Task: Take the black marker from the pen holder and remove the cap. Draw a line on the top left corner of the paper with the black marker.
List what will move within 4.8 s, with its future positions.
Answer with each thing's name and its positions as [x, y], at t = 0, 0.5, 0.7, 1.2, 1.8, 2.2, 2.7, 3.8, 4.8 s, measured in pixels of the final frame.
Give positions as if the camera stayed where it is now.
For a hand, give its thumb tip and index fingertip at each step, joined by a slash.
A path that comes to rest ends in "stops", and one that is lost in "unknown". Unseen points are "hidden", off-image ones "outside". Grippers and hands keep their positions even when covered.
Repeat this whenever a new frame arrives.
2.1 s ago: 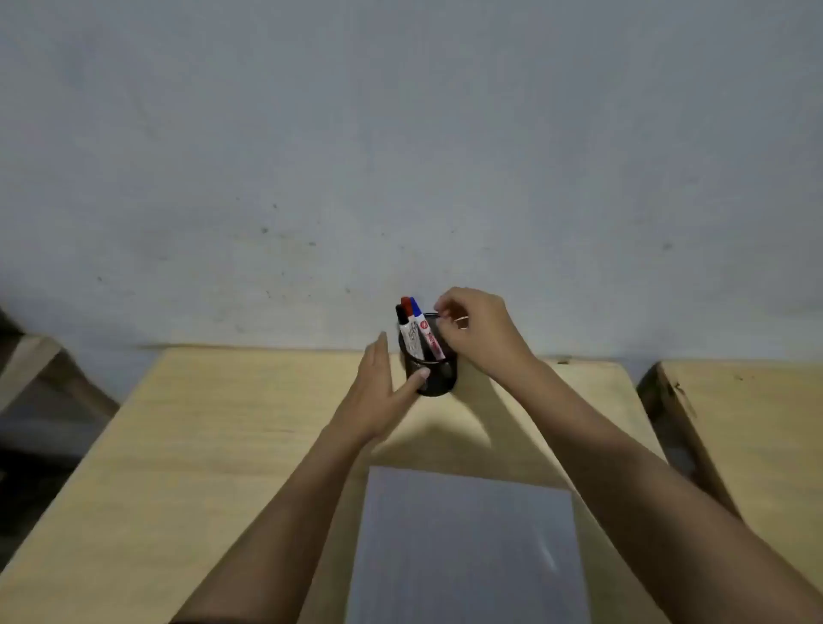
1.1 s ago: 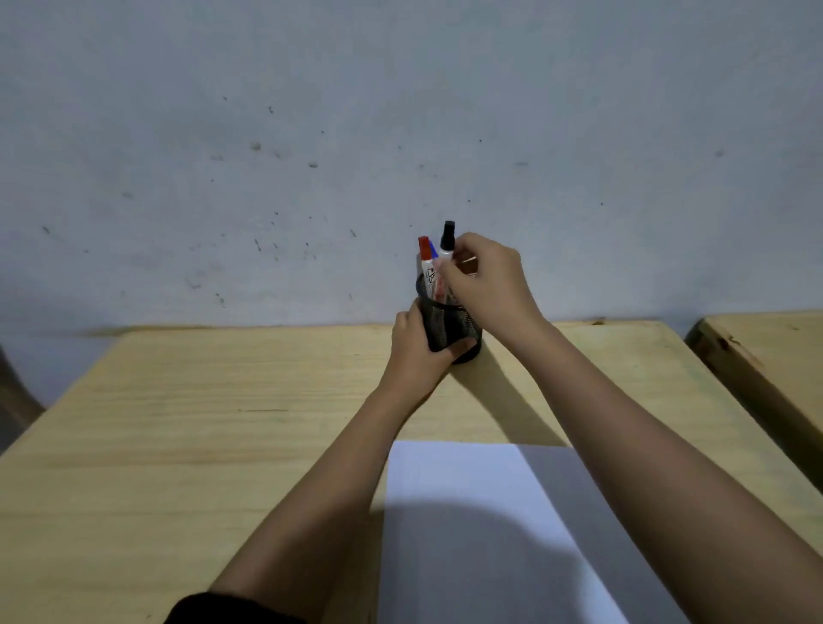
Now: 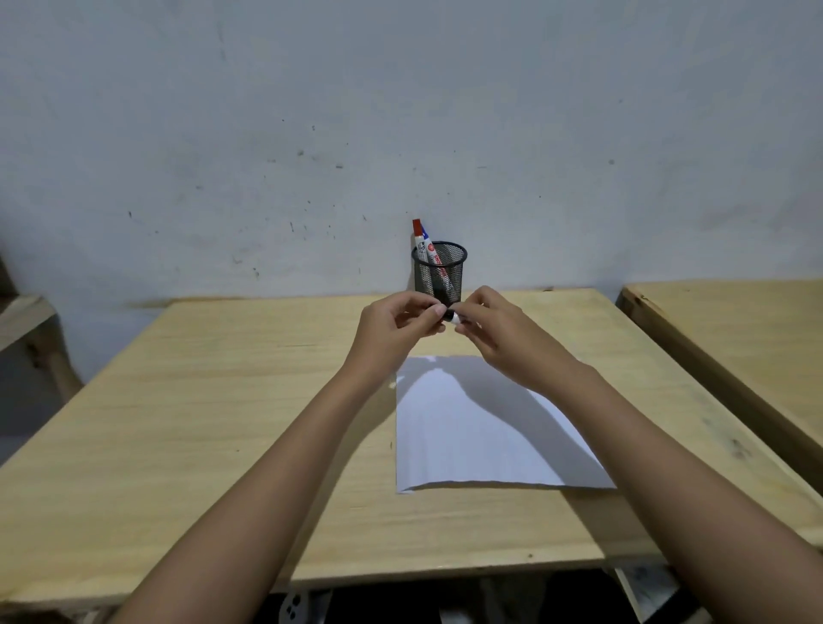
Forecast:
black marker: [458, 318] [469, 309] [474, 305] [466, 294] [474, 281] [479, 304] [480, 307] [444, 322] [455, 321]
black marker cap: [447, 314] [410, 312] [419, 316] [406, 304] [363, 330] [352, 348] stops
left hand: [439, 309]/[443, 308] [402, 312]/[405, 308] [411, 316]/[415, 314] [396, 302]/[405, 297] [357, 320]/[369, 328] [353, 345]/[354, 354] [365, 336]/[355, 318] [423, 398]/[413, 368] [424, 396]/[414, 370]
right hand: [457, 322]/[448, 317] [484, 317]/[486, 304] [488, 297]/[488, 294] [475, 285]/[467, 283] [481, 273]/[481, 269] [492, 285]/[489, 296] [457, 308]/[477, 310] [419, 333]/[427, 331] [422, 323]/[435, 322]

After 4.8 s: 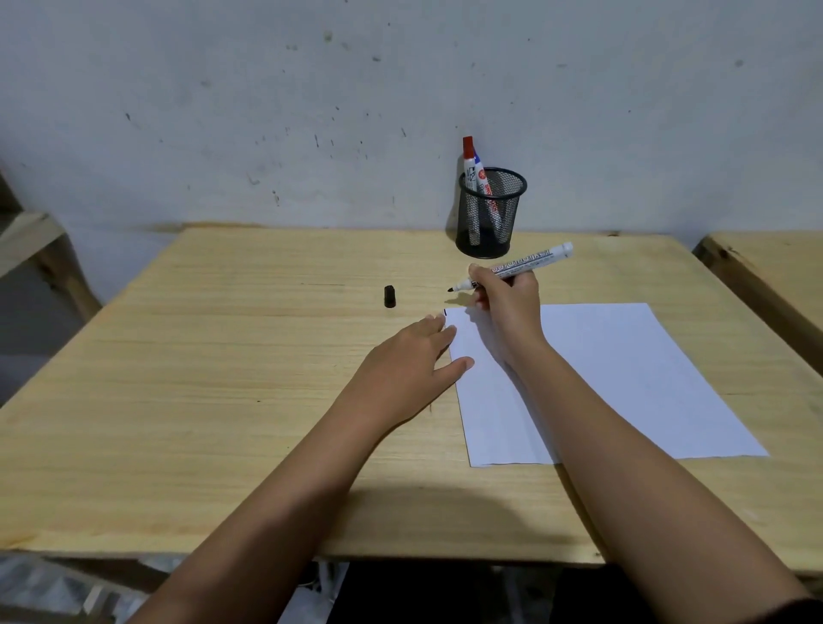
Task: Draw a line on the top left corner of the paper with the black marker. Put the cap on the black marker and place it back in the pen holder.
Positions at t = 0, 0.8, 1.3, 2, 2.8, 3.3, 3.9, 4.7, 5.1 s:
black marker: [512, 268] [590, 250] [593, 258] [603, 260] [587, 254] [519, 258] [540, 149] [473, 157] [468, 164]
black marker cap: [390, 296] [395, 297] [472, 253] [500, 259] [493, 259] [479, 214] [548, 89] [464, 129] [460, 138]
left hand: [470, 355]/[457, 322] [407, 294]/[404, 287] [464, 248]/[468, 245] [495, 252]/[498, 246] [487, 256]/[490, 249] [476, 201]/[474, 187] [488, 160]/[459, 184] [501, 230]/[480, 199] [502, 230]/[482, 192]
right hand: [470, 268]/[485, 268] [534, 247]/[549, 242] [531, 261]/[547, 246] [533, 269]/[548, 249] [541, 251]/[535, 240] [529, 299]/[519, 268] [520, 187]/[528, 168] [473, 190]/[474, 181] [474, 186]/[473, 189]

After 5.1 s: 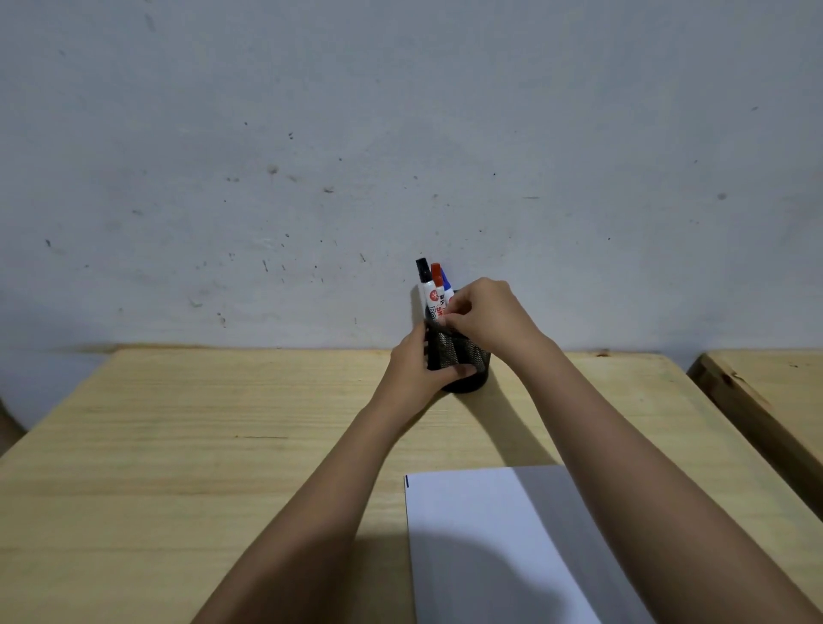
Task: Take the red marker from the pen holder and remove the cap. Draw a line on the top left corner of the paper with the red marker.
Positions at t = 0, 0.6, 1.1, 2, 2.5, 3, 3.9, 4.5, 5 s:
black marker: [432, 302] [441, 318] stops
black marker cap: [423, 270] [428, 292] stops
red marker: [441, 296] [441, 305] [455, 296] [503, 373] [449, 339] [503, 360] [537, 374] [522, 384] [492, 383]
red marker cap: [436, 274] [433, 272] [463, 257] [513, 324] [378, 350] [422, 412] [365, 424] [370, 437] [368, 457]
left hand: [475, 367]/[451, 321] [474, 365]/[451, 321] [475, 366]/[452, 327] [529, 403]/[520, 386] [466, 374]/[462, 363] [420, 410]/[431, 398] [376, 416]/[378, 421] [380, 451]/[374, 439] [437, 547]/[409, 538]
right hand: [442, 315]/[442, 317] [431, 276]/[428, 271] [457, 261]/[457, 255] [504, 336]/[511, 319] [524, 416]/[518, 400] [564, 396]/[578, 380] [548, 395]/[553, 396] [483, 413]/[509, 407] [426, 425]/[443, 417]

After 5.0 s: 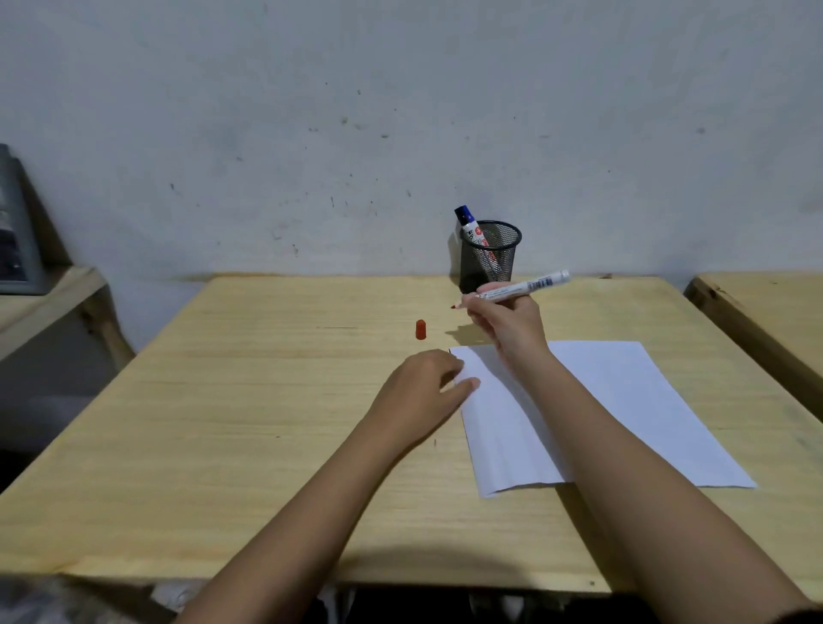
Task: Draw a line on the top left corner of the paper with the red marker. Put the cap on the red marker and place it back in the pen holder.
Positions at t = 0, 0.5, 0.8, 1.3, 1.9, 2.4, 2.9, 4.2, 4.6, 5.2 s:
red marker: [512, 289] [499, 305] [496, 305] [494, 305] [522, 309] [542, 287] [539, 286] [541, 292] [532, 271] [515, 289]
red marker cap: [420, 329] [420, 329] [420, 329] [420, 329] [420, 329] [437, 315] [455, 300] [482, 290] [475, 267] [485, 256]
left hand: [474, 374]/[452, 380] [473, 383]/[460, 361] [473, 383]/[460, 363] [473, 383]/[459, 365] [472, 380]/[460, 366] [438, 319]/[427, 297] [454, 295]/[456, 299] [485, 279]/[481, 281] [476, 254]/[475, 257] [494, 239]/[489, 236]
right hand: [464, 299]/[476, 292] [461, 324]/[472, 320] [459, 326]/[471, 324] [463, 326]/[470, 322] [489, 299]/[487, 309] [508, 279]/[505, 276] [510, 272]/[503, 274] [506, 282]/[518, 285] [546, 256]/[549, 255] [534, 291]/[526, 275]

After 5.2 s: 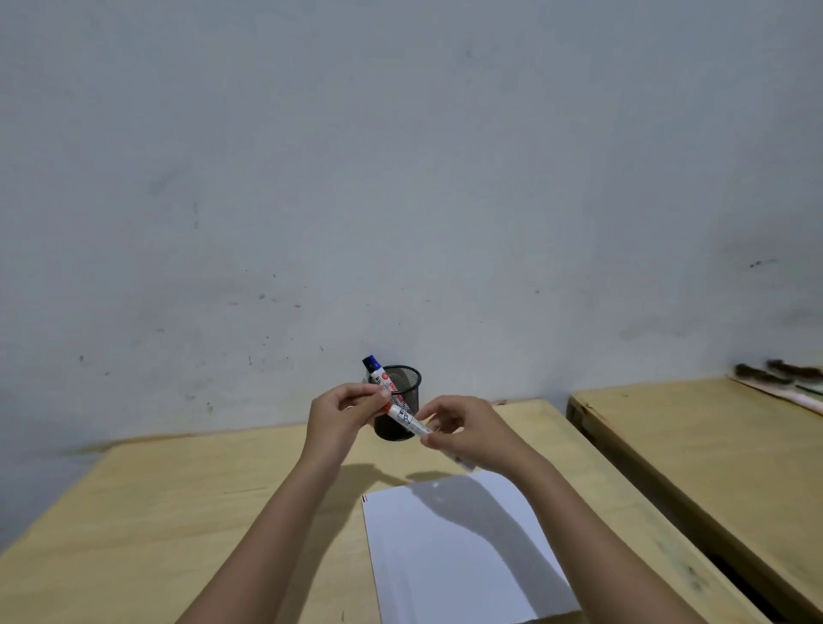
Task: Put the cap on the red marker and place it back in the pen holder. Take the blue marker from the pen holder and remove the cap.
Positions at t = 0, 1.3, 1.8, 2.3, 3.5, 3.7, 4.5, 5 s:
red marker: [419, 428] [389, 384] stops
red marker cap: [386, 405] [385, 366] stops
blue marker: [386, 381] [386, 381] [386, 376] [386, 372] [416, 433] [415, 454] [433, 425] [420, 416]
blue marker cap: [374, 363] [374, 363] [374, 363] [383, 359] [400, 425] [398, 450] [381, 437] [332, 451]
left hand: [386, 395]/[383, 392] [412, 409]/[394, 388] [410, 415]/[392, 388] [413, 412]/[394, 389] [388, 413]/[394, 413] [390, 446]/[395, 445] [371, 432]/[382, 435] [322, 441]/[333, 457]
right hand: [424, 437]/[416, 423] [387, 378]/[389, 368] [381, 361]/[385, 362] [379, 365]/[386, 369] [398, 434]/[390, 425] [391, 461]/[388, 449] [440, 417]/[441, 418] [428, 413]/[430, 408]

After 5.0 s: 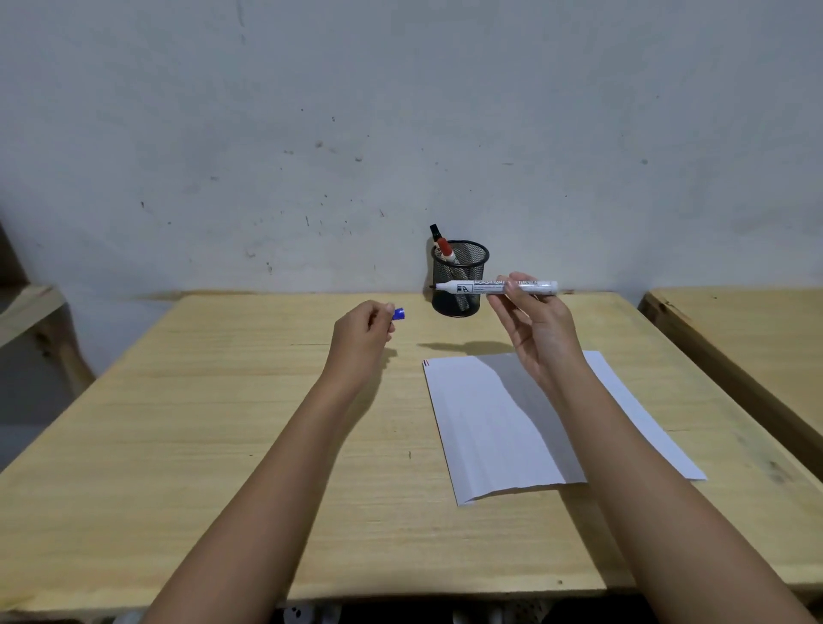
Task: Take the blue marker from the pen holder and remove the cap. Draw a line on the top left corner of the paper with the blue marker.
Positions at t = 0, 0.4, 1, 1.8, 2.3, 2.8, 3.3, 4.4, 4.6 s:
blue marker: [494, 287] [490, 309] [483, 296] [467, 317] [465, 318] [461, 318] [483, 315] [530, 296] [526, 294]
blue marker cap: [397, 314] [375, 341] [381, 345] [381, 345] [381, 345] [381, 345] [381, 345] [438, 304] [454, 298]
left hand: [387, 302]/[397, 320] [378, 345]/[374, 356] [422, 353]/[414, 344] [448, 389]/[430, 389] [449, 390]/[432, 383] [449, 389]/[432, 382] [445, 390]/[427, 396] [434, 302]/[438, 300] [449, 296]/[453, 293]
right hand: [506, 283]/[509, 278] [498, 295]/[497, 306] [453, 291]/[461, 294] [441, 337]/[448, 332] [439, 337]/[446, 330] [438, 337]/[446, 335] [445, 316]/[455, 315] [489, 290]/[497, 289] [482, 292]/[494, 290]

